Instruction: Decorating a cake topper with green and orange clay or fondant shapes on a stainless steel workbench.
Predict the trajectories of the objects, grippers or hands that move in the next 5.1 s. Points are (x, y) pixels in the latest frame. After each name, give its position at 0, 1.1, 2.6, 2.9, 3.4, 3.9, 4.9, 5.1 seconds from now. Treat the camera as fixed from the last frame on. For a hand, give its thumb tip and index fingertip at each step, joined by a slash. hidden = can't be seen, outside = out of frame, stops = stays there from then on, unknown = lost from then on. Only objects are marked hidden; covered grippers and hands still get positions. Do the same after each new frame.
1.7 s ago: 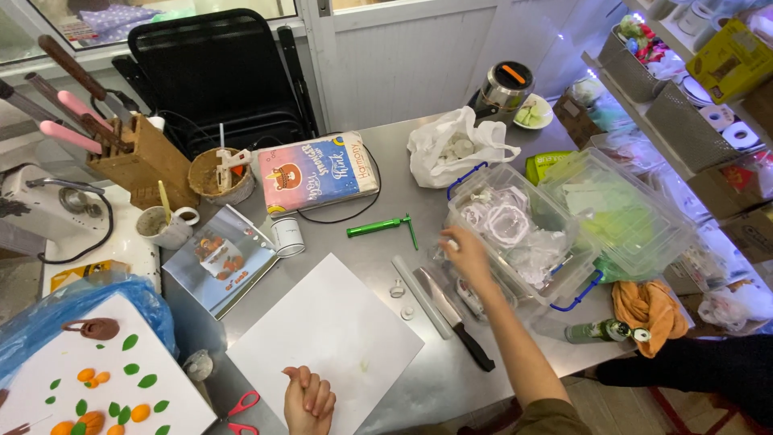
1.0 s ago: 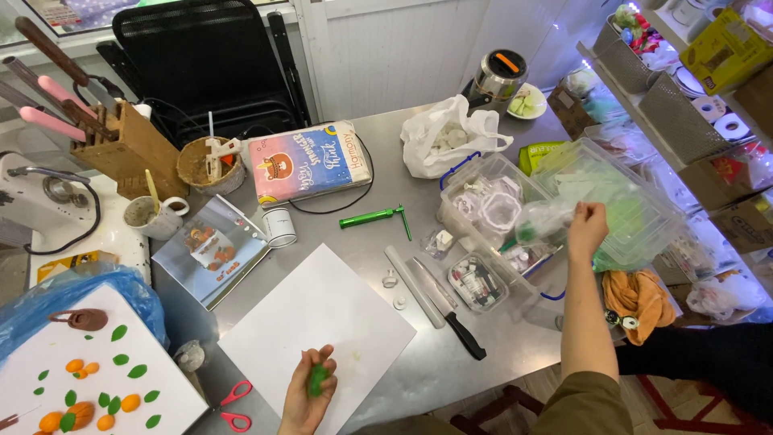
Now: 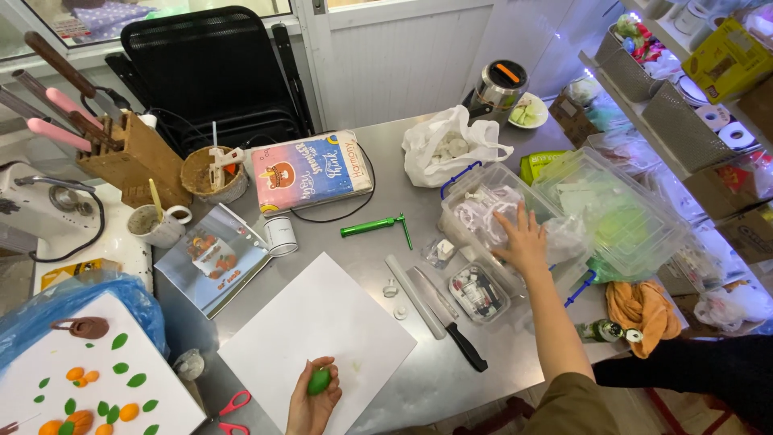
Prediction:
green fondant lump: (319, 381) (327, 390) (324, 392) (324, 393) (329, 394) (329, 391) stops
crumpled clear plastic bag: (560, 236) (566, 241) (514, 186) stops
left hand: (308, 363)/(333, 360) (329, 376)/(335, 361) stops
right hand: (494, 253)/(493, 212) (527, 258)/(532, 245) (509, 187)/(517, 174) (463, 221)/(465, 193) (501, 277)/(504, 275) (488, 264)/(485, 262) (495, 269)/(519, 250) (497, 265)/(516, 248)

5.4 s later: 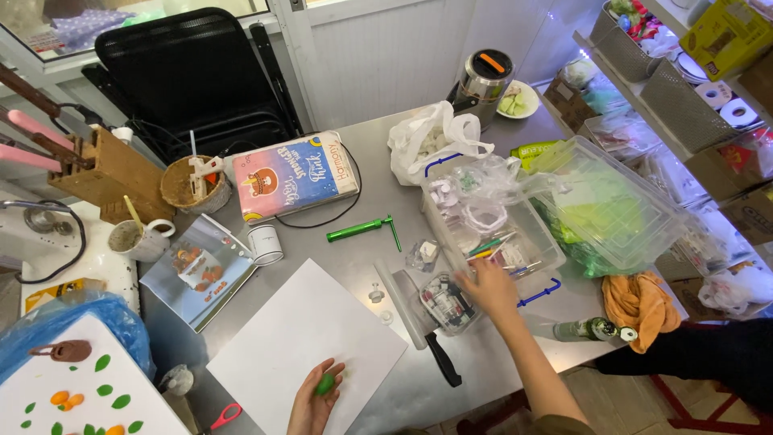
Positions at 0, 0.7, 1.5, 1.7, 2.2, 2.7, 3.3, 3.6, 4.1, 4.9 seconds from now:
green fondant lump: (325, 384) (310, 392) (312, 390) (315, 389) (326, 390) (319, 400) (320, 400) (317, 400) (308, 391) (287, 402)
clear storage box with blue handles: (492, 230) (469, 241) (464, 241) (464, 241) (464, 241) (464, 241) (470, 241) (494, 230) stops
crumpled clear plastic bag: (492, 181) (492, 181) (492, 181) (492, 181) (492, 181) (456, 217) (471, 222) stops
clear zip bag with red seal: hidden hidden hidden hidden hidden hidden (405, 255) (417, 237) (396, 275) (346, 335)
white plastic cutter rings: (486, 216) (486, 216) (490, 220) (491, 222) (473, 254) stops
left hand: (320, 372)/(332, 361) (287, 366)/(313, 382) (301, 367)/(316, 372) (305, 366)/(320, 373) (318, 375)/(327, 367) (313, 382)/(326, 375) (315, 383)/(327, 378) (311, 385)/(323, 379) (291, 370)/(310, 372) (266, 392)/(285, 386)
right hand: (457, 273)/(473, 266) (481, 300)/(487, 288) (500, 239)/(496, 234) (503, 243)/(498, 232) (513, 233)/(518, 225) (471, 221)/(468, 227) (419, 264)/(417, 252) (429, 233)/(433, 231) (407, 275)/(407, 280) (362, 328)/(354, 328)

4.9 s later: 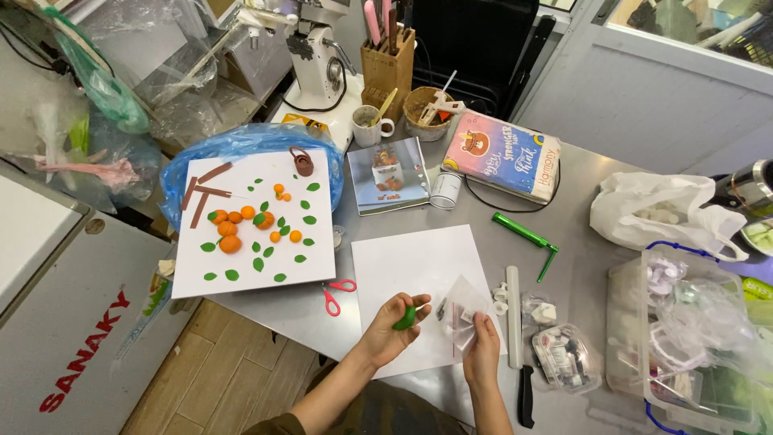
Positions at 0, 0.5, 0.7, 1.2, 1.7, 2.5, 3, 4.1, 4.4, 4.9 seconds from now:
clear zip bag with red seal: (463, 311) (474, 324) (488, 331) (492, 338) (494, 340) (451, 319) (443, 310) (463, 311) (463, 306) (467, 300)
bunch of small metal discs: (443, 313) (457, 333) (474, 340) (482, 349) (484, 350) (438, 330) (412, 318) hidden hidden (460, 302)
left hand: (397, 299)/(409, 306) (397, 293)/(410, 300) (405, 301)/(418, 308) (378, 287)/(392, 316) (385, 293)/(392, 326) (448, 317)/(445, 311) (427, 295)/(420, 297) (460, 335)/(464, 318) (457, 332)/(462, 319) (457, 328)/(461, 314)
right hand: (480, 316)/(473, 311) (499, 321)/(473, 310) (514, 325)/(483, 321) (516, 328)/(498, 321) (515, 328)/(499, 319) (488, 314)/(469, 291) (483, 329)/(475, 313) (464, 322)/(460, 328) (464, 324)/(461, 328) (461, 324)/(464, 336)

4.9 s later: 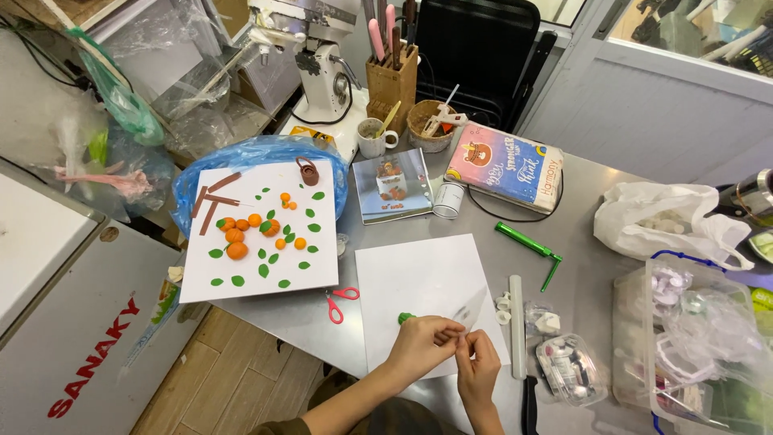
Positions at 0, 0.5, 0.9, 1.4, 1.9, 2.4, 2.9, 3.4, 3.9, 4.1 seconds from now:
clear zip bag with red seal: (469, 312) (459, 300) (446, 295) (457, 292) (455, 306) (431, 295) (414, 277) (393, 279) (407, 287) (414, 297)
bunch of small metal discs: (461, 314) (480, 312) (498, 310) (456, 308) (444, 332) (436, 308) (439, 283) (423, 280) (442, 296) (462, 312)
left hand: (457, 340)/(461, 326) (438, 309)/(440, 307) (402, 302)/(421, 295) (440, 323)/(443, 306) (438, 316)/(434, 306) (424, 304)/(419, 292) (409, 291)/(405, 274) (387, 292)/(382, 273) (395, 308)/(395, 288) (397, 321)/(396, 302)
right hand: (462, 337)/(465, 349) (483, 333)/(484, 323) (506, 315)/(498, 285) (489, 326)/(498, 283) (454, 334)/(455, 311) (420, 334)/(418, 328) (378, 365)/(384, 354) (455, 339)/(446, 318) (446, 313)/(446, 304) (451, 312)/(452, 310)

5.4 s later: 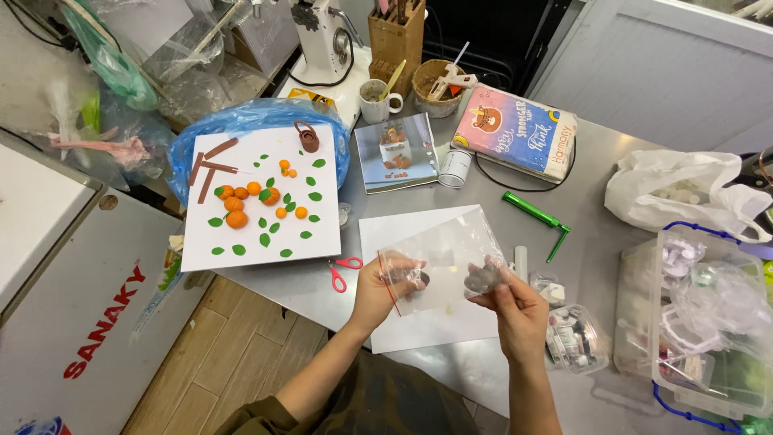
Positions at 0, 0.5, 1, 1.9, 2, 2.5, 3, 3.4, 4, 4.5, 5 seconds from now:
clear zip bag with red seal: (440, 260) (436, 259) (443, 260) (426, 253) (413, 244) (397, 248) (399, 236) (433, 248) (446, 227) stops
bunch of small metal discs: (481, 279) (475, 280) (420, 293) hidden hidden hidden hidden hidden (398, 252) (384, 272) (369, 295)
left hand: (418, 281)/(419, 266) (421, 281)/(422, 265) (426, 282)/(427, 267) (419, 258)/(417, 256) (404, 255)/(401, 251) (389, 257)/(388, 254) (377, 249)/(380, 240) (417, 247)/(425, 242) (399, 242)/(408, 242) (376, 256)/(376, 270) (376, 278)/(383, 288)
right hand: (495, 286)/(488, 260) (496, 287)/(491, 265) (483, 282)/(480, 268) (444, 326)/(446, 321) (431, 366)/(438, 355) (429, 362)/(436, 356) (454, 319)/(460, 317) (447, 248)/(437, 253) (454, 231)/(446, 234) (418, 338)/(421, 330) (413, 357)/(417, 346)

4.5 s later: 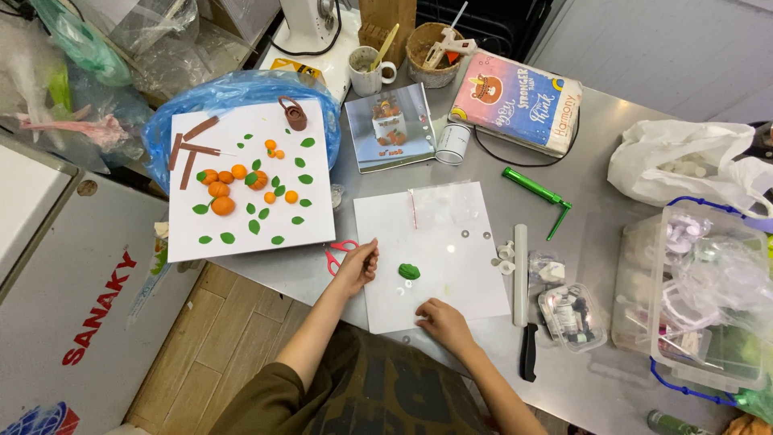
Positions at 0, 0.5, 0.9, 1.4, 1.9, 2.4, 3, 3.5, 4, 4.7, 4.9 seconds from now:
bunch of small metal discs: (383, 255) (367, 279) (375, 286) (403, 288) (424, 290) (422, 279) (436, 269) (442, 286) (451, 290) (466, 295) (465, 294)
left hand: (374, 239)/(373, 254) (374, 261)/(382, 271) (365, 266)/(391, 267) (407, 284)/(417, 265) (423, 289)/(434, 258) (414, 266)/(435, 248) (446, 279)/(443, 240) (412, 257)/(434, 231) (405, 286)/(455, 241) (457, 345)/(464, 307) (463, 349)/(471, 306)
right hand: (418, 321)/(420, 313) (413, 340)/(416, 329) (403, 344)/(411, 335) (430, 292)/(431, 284) (450, 280)/(449, 282) (468, 277)/(460, 273) (472, 270)/(444, 252) (488, 275)/(452, 248) (490, 277)/(454, 246) (523, 279)/(486, 236) (522, 281)/(483, 236)

